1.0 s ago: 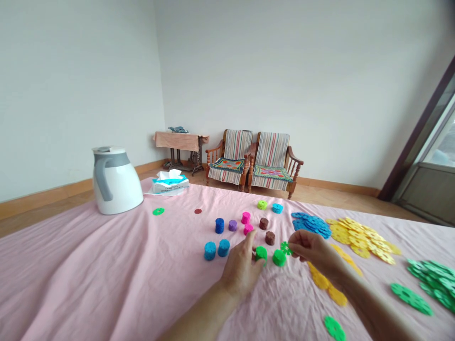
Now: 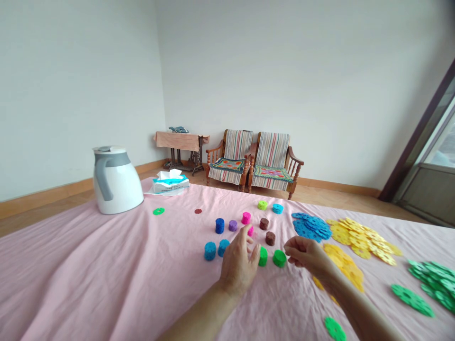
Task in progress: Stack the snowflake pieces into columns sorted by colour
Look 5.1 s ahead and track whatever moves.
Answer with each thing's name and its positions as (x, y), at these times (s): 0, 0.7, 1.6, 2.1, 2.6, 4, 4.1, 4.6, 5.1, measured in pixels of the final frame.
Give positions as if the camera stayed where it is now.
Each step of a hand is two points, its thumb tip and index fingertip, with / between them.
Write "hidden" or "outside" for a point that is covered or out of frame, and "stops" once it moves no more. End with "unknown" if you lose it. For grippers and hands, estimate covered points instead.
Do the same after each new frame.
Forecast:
green snowflake piece: (334, 329) (333, 327) (280, 253) stops
right hand: (284, 249)/(287, 253) outside/(335, 322) (281, 247)/(286, 251) (281, 252)/(283, 245) (280, 257)/(278, 241) (292, 261)/(270, 253) (296, 263)/(274, 249) (280, 264)/(271, 242) (281, 265)/(272, 241)

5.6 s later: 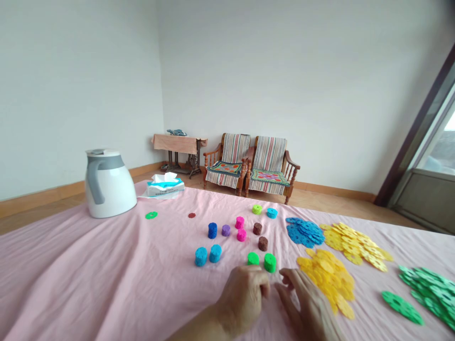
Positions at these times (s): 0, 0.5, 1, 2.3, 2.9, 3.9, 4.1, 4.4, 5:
yellow snowflake piece: hidden hidden hidden (323, 298) (315, 302) (281, 273) (242, 274) (242, 286) (257, 291)
left hand: (256, 287)/(266, 303) (265, 298)/(267, 321) (259, 292)/(266, 311) (311, 309)/(325, 313) (309, 295)/(317, 299) (280, 272)/(280, 268) (244, 270)/(246, 269) (239, 279)/(245, 281) (253, 297)/(261, 298)
right hand: (282, 287)/(278, 279) (281, 292)/(274, 290) (296, 301)/(284, 297) (329, 290)/(326, 293) (322, 300)/(316, 304) (322, 286)/(315, 288) (320, 285)/(314, 286) (322, 284)/(316, 283) (326, 282)/(318, 281)

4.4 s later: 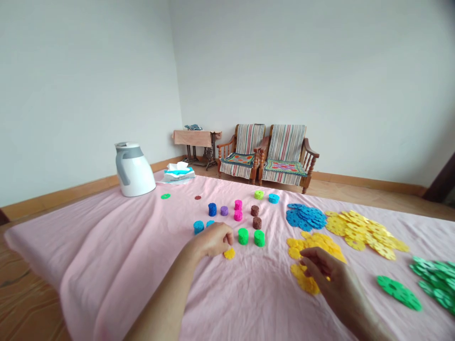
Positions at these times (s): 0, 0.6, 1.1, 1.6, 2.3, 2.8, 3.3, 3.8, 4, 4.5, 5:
yellow snowflake piece: (229, 253) (240, 257) (262, 271) (262, 270) hidden hidden hidden hidden hidden hidden hidden
yellow snowflake piece: hidden hidden hidden hidden hidden hidden hidden (285, 245) (273, 259) (261, 264) hidden
left hand: (226, 247)/(232, 249) (235, 261)/(243, 263) (263, 284)/(269, 267) (260, 278)/(266, 269) (260, 282)/(264, 267) (261, 279)/(265, 271) (259, 280)/(265, 269) (260, 281)/(265, 268) (261, 281)/(267, 255) (259, 279)/(268, 263) (260, 281)/(265, 269)
right hand: (302, 258)/(299, 258) (306, 257)/(302, 257) (307, 285)/(300, 274) (305, 281)/(301, 281) (268, 265)/(263, 267) (297, 246)/(291, 239) (288, 248)/(286, 248) (289, 245)/(286, 254) (276, 254)/(275, 261) (267, 261)/(265, 269) (306, 267)/(302, 265)

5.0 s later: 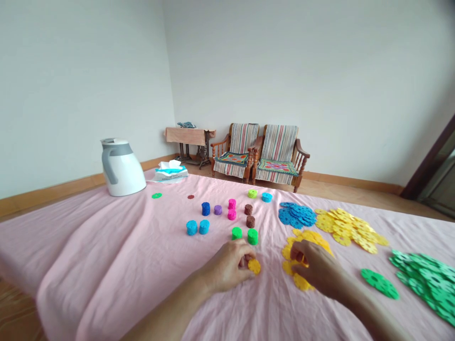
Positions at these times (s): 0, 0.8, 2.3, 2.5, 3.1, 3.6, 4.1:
yellow snowflake piece: hidden hidden (290, 250) (291, 251) (257, 262) stops
right hand: (297, 263)/(293, 262) (298, 272)/(289, 265) (291, 250)/(287, 244) (290, 252)/(284, 247) (259, 260)/(261, 263) (265, 259)/(262, 262) (265, 265)/(259, 265)

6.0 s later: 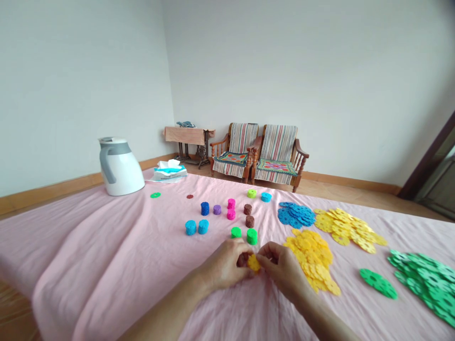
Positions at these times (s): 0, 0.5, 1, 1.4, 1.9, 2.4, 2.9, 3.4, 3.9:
yellow snowflake piece: hidden hidden (291, 248) (288, 248) (254, 259) hidden hidden hidden hidden
left hand: (253, 277)/(256, 265) (253, 276)/(258, 264) (251, 274)/(259, 264) (250, 274)/(258, 265) (254, 274)/(259, 257) (251, 277)/(259, 255) (251, 278)/(260, 254) (249, 278)/(260, 258) (250, 277)/(260, 261)
right hand: (259, 257)/(259, 263) (273, 244)/(271, 247) (290, 249)/(286, 243) (284, 250)/(285, 245) (261, 269)/(254, 258) (268, 266)/(260, 257) (268, 269)/(260, 263) (298, 250)/(295, 249) (303, 257)/(304, 256)

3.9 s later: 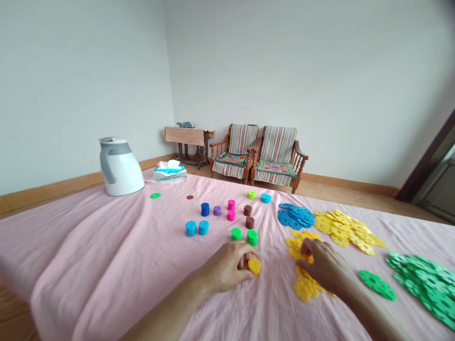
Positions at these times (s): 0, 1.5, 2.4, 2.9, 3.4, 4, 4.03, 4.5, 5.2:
yellow snowflake piece: hidden hidden (301, 246) (303, 248) (255, 260) hidden hidden hidden hidden
yellow snowflake piece: hidden hidden hidden hidden hidden hidden hidden (302, 248) (255, 259)
right hand: (303, 259)/(304, 257) (258, 260)/(260, 263) (300, 247)/(297, 239) (300, 248)/(300, 245) (262, 268)/(255, 259) (293, 241)/(290, 240) (296, 241)/(294, 239) (299, 249)/(300, 248) (261, 266)/(256, 260)

